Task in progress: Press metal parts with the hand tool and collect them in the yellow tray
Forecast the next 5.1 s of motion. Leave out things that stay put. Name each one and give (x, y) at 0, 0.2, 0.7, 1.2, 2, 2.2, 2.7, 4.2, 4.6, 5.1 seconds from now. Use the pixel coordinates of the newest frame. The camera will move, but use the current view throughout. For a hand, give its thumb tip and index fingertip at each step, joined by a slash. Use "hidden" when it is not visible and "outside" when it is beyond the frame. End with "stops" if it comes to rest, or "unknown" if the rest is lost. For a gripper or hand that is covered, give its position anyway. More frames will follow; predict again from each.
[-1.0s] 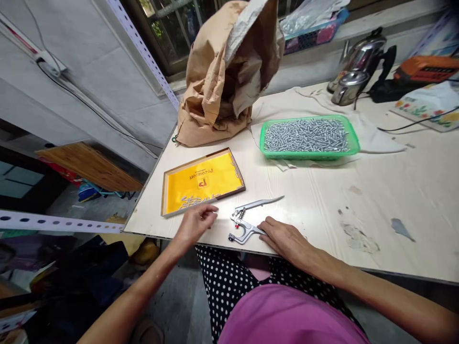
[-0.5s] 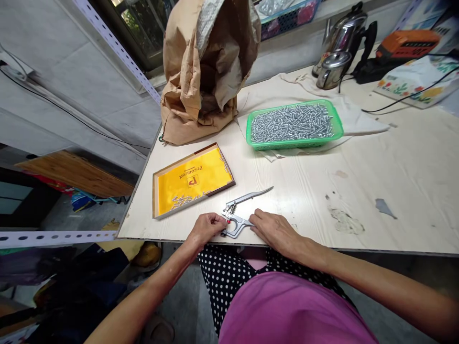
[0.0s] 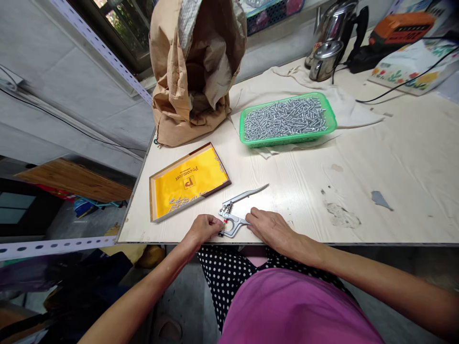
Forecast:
silver hand press pliers: (235, 214) (236, 214) (235, 216) (241, 217) (250, 217) (249, 210) (229, 209) stops
left hand: (227, 225)/(223, 229) (228, 227)/(223, 231) (228, 228)/(223, 232) (244, 231)/(241, 215) (250, 223)/(245, 220) (248, 221)/(246, 210) (272, 246)/(269, 229) unknown
right hand: (250, 224)/(249, 225) (251, 227)/(250, 226) (250, 227)/(244, 196) (251, 224)/(241, 205) (256, 219)/(258, 224) (256, 217)/(255, 206) (256, 186)/(258, 188) (226, 187)/(226, 187) (208, 197)/(211, 202) (168, 192)/(172, 191)

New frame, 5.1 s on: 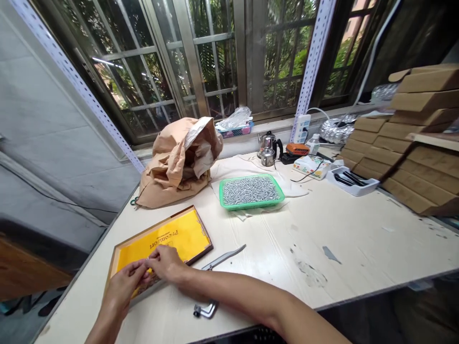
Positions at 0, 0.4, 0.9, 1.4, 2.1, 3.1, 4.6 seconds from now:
silver hand press pliers: (212, 282) (212, 282) (212, 282) (212, 282) (218, 283) (217, 294) (237, 287)
small metal pin: hidden (147, 269) (155, 265) (189, 298) (203, 299) (205, 316) hidden
left hand: (153, 260)/(149, 262) (154, 265)/(148, 269) (158, 261)/(153, 265) (192, 294)/(188, 297) (211, 295)/(202, 304) (214, 318)/(201, 327) (245, 287)/(237, 289)
right hand: (145, 262)/(149, 261) (149, 262)/(150, 266) (155, 257)/(155, 265) (223, 290)/(222, 282) (237, 296)/(239, 298) (243, 314)/(224, 264) (242, 286)/(246, 289)

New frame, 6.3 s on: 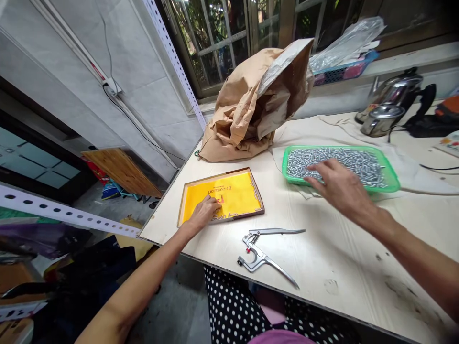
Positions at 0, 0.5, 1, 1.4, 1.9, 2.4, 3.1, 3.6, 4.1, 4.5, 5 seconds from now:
small metal pin: hidden (242, 242) (246, 251) (246, 253) (248, 251) (246, 258) stops
left hand: (219, 208)/(220, 212) (243, 243)/(241, 241) (251, 253)/(242, 256) (252, 253)/(242, 257) (251, 253)/(244, 257) (252, 262)/(245, 261) (255, 263)/(245, 261) (255, 261)/(245, 261) (250, 260)/(245, 262) (249, 256)/(247, 259) (251, 257)/(248, 258)
right hand: (305, 179)/(305, 176) (276, 267)/(277, 266) (277, 255)/(278, 254) (290, 206)/(285, 208) (334, 156)/(328, 156) (280, 276)/(276, 263) (279, 271)/(276, 259) (279, 268)/(277, 258) (288, 265)/(281, 259) (322, 267)/(302, 253) (317, 274)/(299, 264)

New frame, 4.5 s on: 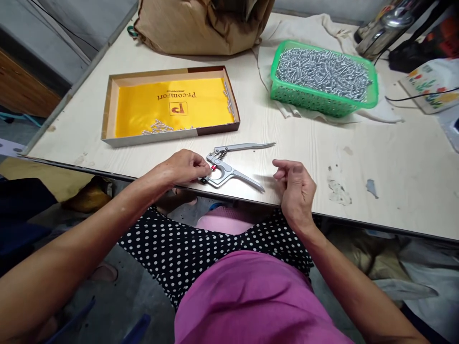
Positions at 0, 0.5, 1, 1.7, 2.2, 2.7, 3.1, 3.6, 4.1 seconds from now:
left hand: (211, 174)/(207, 177) (212, 174)/(208, 177) (214, 174)/(208, 177) (222, 172)/(206, 175) (221, 176)/(203, 177) (217, 181)/(202, 181) (214, 182)/(200, 185) stops
right hand: (296, 169)/(271, 163) (289, 175)/(268, 172) (252, 178)/(249, 175) (248, 180)/(244, 181) (248, 179)/(245, 182) (248, 179)/(246, 183) (249, 180)/(246, 183) (245, 184)/(252, 149) (244, 183)/(245, 146)

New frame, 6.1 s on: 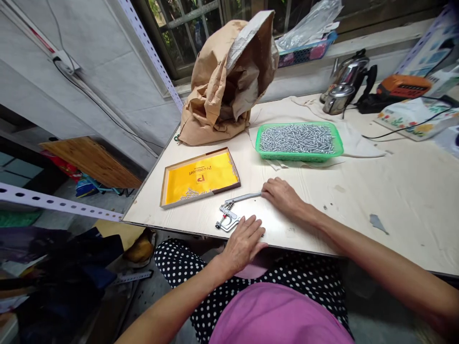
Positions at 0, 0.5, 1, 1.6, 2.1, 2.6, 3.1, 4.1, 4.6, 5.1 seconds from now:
silver hand press pliers: (232, 211) (238, 214) (233, 214) (234, 212) (234, 211) (234, 210) (234, 212) (238, 216) (253, 215) (253, 208)
small metal pin: hidden hidden hidden hidden (200, 188) (221, 217) (221, 220) hidden hidden hidden
left hand: (267, 246)/(268, 230) (270, 254)/(263, 239) (192, 193)/(198, 192) (189, 189)/(188, 195) (200, 191)/(198, 192) (226, 216)/(220, 221) (225, 221)/(219, 224) (238, 226)/(238, 213) (255, 225)/(254, 209) (256, 215)/(251, 207)
right hand: (264, 195)/(265, 196) (219, 221)/(221, 223) (258, 126)/(258, 127) (243, 229)/(246, 222) (245, 224)/(245, 222) (245, 222)/(245, 222) (245, 223)/(246, 223) (248, 224)/(243, 202) (259, 223)/(260, 215) (258, 212)/(260, 209)

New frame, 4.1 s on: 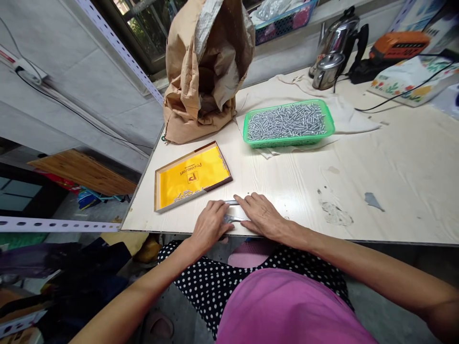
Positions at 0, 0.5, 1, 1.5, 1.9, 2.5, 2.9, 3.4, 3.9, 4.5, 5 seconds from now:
silver hand press pliers: (232, 211) (246, 209) (246, 202) (228, 201) (229, 202) (223, 204) (223, 204) (223, 204) (223, 204) (222, 203) (229, 202)
left hand: (232, 222)/(231, 209) (249, 219)/(246, 203) (249, 208)/(244, 201) (266, 236)/(264, 217) (269, 239)/(263, 219) (226, 207)/(228, 193) (185, 204)/(185, 200) (177, 201)/(180, 202) (182, 203)/(184, 205) (205, 169)/(204, 174) (214, 198)/(213, 202)
right hand: (242, 219)/(234, 197) (253, 216)/(253, 208) (251, 205)/(253, 201) (257, 182)/(258, 184) (223, 207)/(225, 208) (230, 143)/(228, 144) (231, 165)/(232, 159) (223, 166)/(222, 161) (228, 169)/(224, 163) (240, 207)/(236, 202) (247, 208)/(246, 212)

